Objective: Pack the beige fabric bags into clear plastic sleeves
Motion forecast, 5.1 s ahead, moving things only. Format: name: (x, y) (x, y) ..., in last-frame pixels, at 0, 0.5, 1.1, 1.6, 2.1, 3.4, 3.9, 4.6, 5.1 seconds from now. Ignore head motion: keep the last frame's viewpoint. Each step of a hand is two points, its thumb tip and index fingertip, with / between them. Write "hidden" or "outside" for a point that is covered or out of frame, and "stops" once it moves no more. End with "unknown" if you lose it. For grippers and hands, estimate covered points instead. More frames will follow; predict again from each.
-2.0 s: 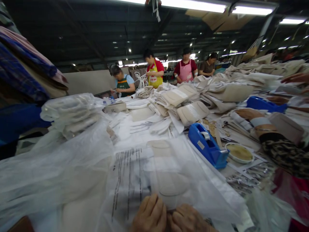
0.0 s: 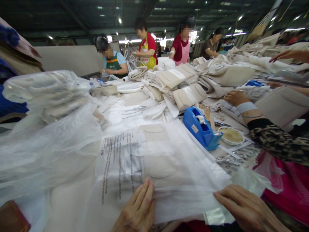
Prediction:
clear plastic sleeve with beige fabric bags: (149, 166) (149, 167) (149, 165) (147, 165) (145, 163) (146, 158) (149, 155) (149, 156) (146, 158)
left hand: (149, 207)/(153, 205) (147, 206)/(150, 210) (145, 203)/(148, 210) (142, 209)/(148, 213) (146, 199)/(151, 204) (147, 172)/(145, 173) (146, 170)/(145, 174) (145, 171)/(144, 173) (146, 174)/(144, 172)
right hand: (226, 202)/(213, 200) (236, 195)/(228, 190) (233, 192)/(231, 184) (173, 206)/(164, 202) (170, 194)/(169, 202) (172, 162)/(183, 165) (223, 127)/(221, 131) (230, 143)/(227, 147) (225, 163)/(223, 163)

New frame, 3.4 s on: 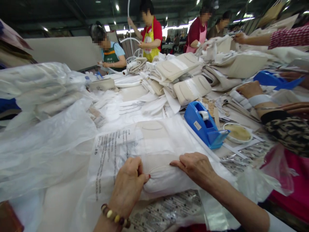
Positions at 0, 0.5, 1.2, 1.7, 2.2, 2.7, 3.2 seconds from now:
clear plastic sleeve with beige fabric bags: (144, 158) (146, 155) (146, 155) (143, 159) (138, 158) stops
right hand: (172, 161)/(184, 165) (231, 124)/(227, 128) (239, 143)/(234, 147) (232, 165)/(229, 164) (156, 182)/(158, 183) (152, 175)/(158, 160) (156, 201)/(145, 188)

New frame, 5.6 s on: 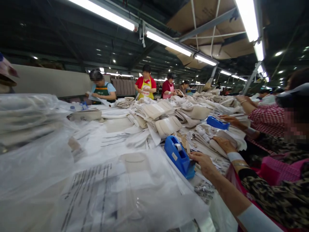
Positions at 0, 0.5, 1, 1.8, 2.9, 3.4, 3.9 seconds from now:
clear plastic sleeve with beige fabric bags: hidden hidden (100, 215) (104, 213) (119, 191) (114, 190) (113, 187)
right hand: (190, 156)/(190, 160) (198, 177)/(201, 184) outside (73, 224)/(75, 218) (140, 161)/(145, 167) (141, 190)/(142, 182) (146, 220)/(145, 197)

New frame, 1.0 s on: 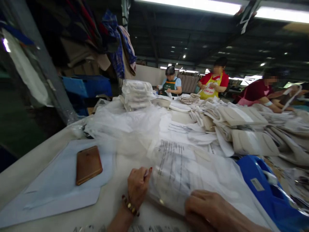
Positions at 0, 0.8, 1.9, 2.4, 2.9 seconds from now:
clear plastic sleeve with beige fabric bags: (191, 177) (187, 178) (188, 170) (185, 167) (187, 163)
left hand: (151, 170)/(148, 178) (147, 166)/(147, 174) (157, 163)/(151, 157) (162, 177)/(153, 164) (180, 218)/(185, 208)
right hand: (177, 205)/(180, 216) (170, 169)/(168, 166) (211, 159)/(212, 167) (213, 185)/(208, 178) (222, 215)/(221, 194)

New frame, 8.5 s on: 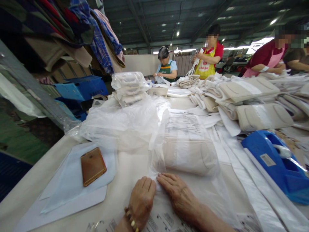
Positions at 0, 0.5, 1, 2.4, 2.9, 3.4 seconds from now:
clear plastic sleeve with beige fabric bags: (186, 145) (185, 145) (183, 145) (188, 171) (186, 169) (189, 167)
left hand: (150, 190)/(157, 188) (141, 181)/(153, 177) (140, 183)/(157, 174) unknown
right hand: (169, 190)/(155, 179) (161, 206)/(156, 183) (161, 189)/(156, 185) (236, 198)/(232, 210) (233, 190)/(233, 204) (233, 188)/(232, 199)

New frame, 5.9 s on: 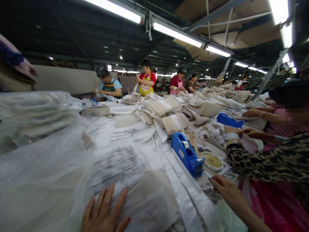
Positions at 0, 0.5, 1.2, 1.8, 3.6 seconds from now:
clear plastic sleeve with beige fabric bags: hidden (118, 197) (119, 192) (116, 204) hidden
right hand: (207, 177)/(212, 186) (150, 208)/(153, 209) outside/(137, 210) outside/(133, 219) (177, 207)/(174, 207)

